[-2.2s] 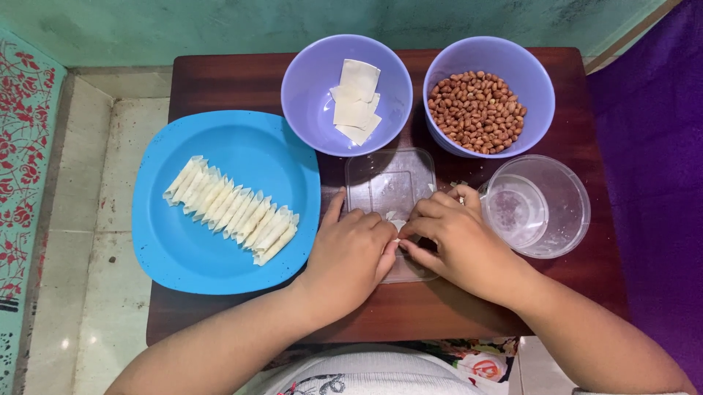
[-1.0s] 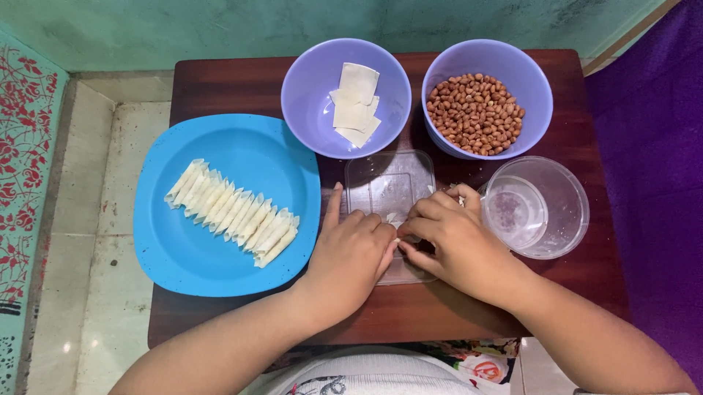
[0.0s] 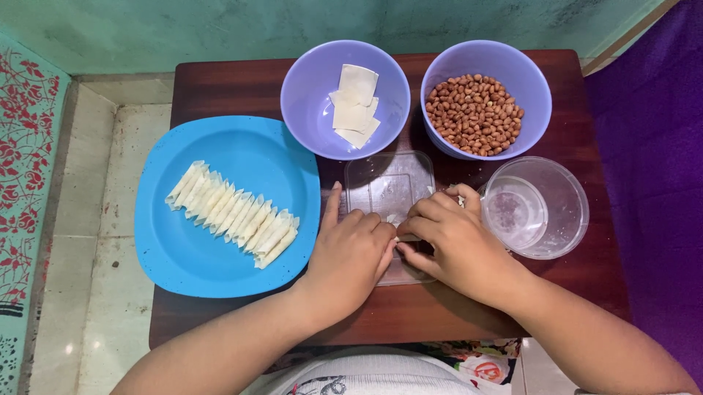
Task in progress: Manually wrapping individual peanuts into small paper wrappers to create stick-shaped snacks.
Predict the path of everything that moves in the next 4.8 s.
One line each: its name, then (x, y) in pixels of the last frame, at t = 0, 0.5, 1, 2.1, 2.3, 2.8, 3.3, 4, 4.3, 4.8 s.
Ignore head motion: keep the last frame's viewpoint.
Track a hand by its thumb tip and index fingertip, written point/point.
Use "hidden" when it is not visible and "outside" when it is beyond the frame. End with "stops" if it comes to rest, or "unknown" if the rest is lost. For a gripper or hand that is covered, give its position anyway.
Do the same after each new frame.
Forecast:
left hand: (392, 242)/(387, 235) (390, 245)/(391, 234) (388, 248)/(386, 242) (388, 244)/(389, 246) (387, 244)/(388, 247) (390, 251)/(390, 244) (388, 248)/(390, 243) (387, 247)/(386, 250) (388, 241)/(387, 247) (395, 237)/(392, 232)
right hand: (403, 246)/(407, 237) (406, 247)/(411, 236) (539, 194)/(532, 192) (431, 236)/(410, 218) (423, 246)/(400, 228) (421, 248)/(400, 230) (421, 246)/(395, 227) (425, 242)/(425, 247) (418, 254)/(416, 240) (410, 244)/(412, 241)

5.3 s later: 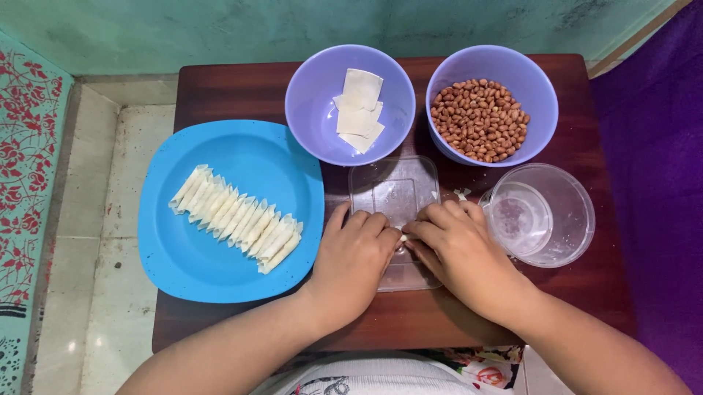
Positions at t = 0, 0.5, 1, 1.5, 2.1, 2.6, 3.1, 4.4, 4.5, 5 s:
small white wrapper rolled into a stick: (403, 238) (402, 238) (402, 229) (395, 236) (398, 231) (401, 229) (414, 235) (258, 236) stops
left hand: (398, 241)/(392, 237) (401, 243)/(392, 237) (401, 233)/(392, 223) (401, 238)/(399, 239) (406, 238)/(411, 223) (406, 232)/(409, 231) (409, 254)/(416, 225) (255, 244)/(252, 238) stops
right hand: (415, 249)/(411, 238) (411, 249)/(409, 240) (411, 241)/(405, 225) (410, 239)/(404, 231) (416, 242)/(411, 222) (415, 243)/(413, 224) (421, 244)/(421, 228) (264, 237)/(264, 233) stops

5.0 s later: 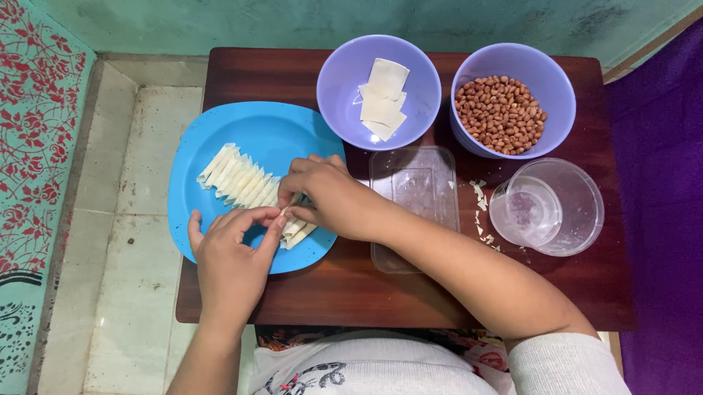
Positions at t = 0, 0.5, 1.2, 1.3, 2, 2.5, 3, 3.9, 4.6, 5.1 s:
small white square wrapper: (380, 109) (380, 109) (380, 109) (380, 109) (377, 109) (376, 110) (377, 110) (424, 191) (417, 220) (414, 223)
left hand: (285, 220)/(279, 215) (282, 218)/(275, 217) (323, 155)/(312, 150) (364, 134)/(360, 120) (345, 101)/(351, 113) (353, 106)/(358, 113) (364, 116)/(359, 112) (416, 205)/(423, 197) (422, 247)/(421, 237) (461, 220)/(448, 226)
right hand: (290, 216)/(290, 211) (288, 210)/(288, 207) (362, 94)/(363, 83) (384, 90)/(381, 77) (400, 107)/(397, 106) (398, 105)/(395, 107) (393, 111)/(396, 107) (434, 203)/(429, 187) (437, 245)/(434, 239) (513, 211)/(509, 194)

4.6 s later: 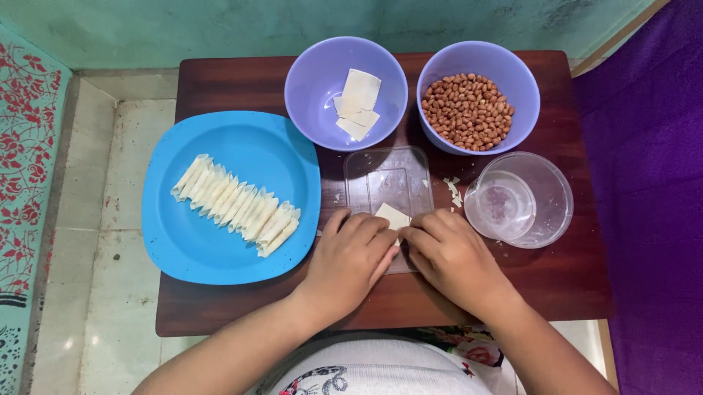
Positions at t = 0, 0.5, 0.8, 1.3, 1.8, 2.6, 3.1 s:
left hand: (396, 247)/(395, 236) (426, 218)/(413, 225) (431, 115)/(444, 123) (439, 99)/(449, 111) (456, 146)/(444, 149) (393, 243)/(389, 212) (384, 235)/(388, 211)
right hand: (412, 243)/(407, 238) (476, 206)/(471, 190) (488, 122)/(487, 117) (477, 123)/(461, 117) (482, 130)/(494, 121) (399, 239)/(407, 234) (394, 237)/(391, 220)

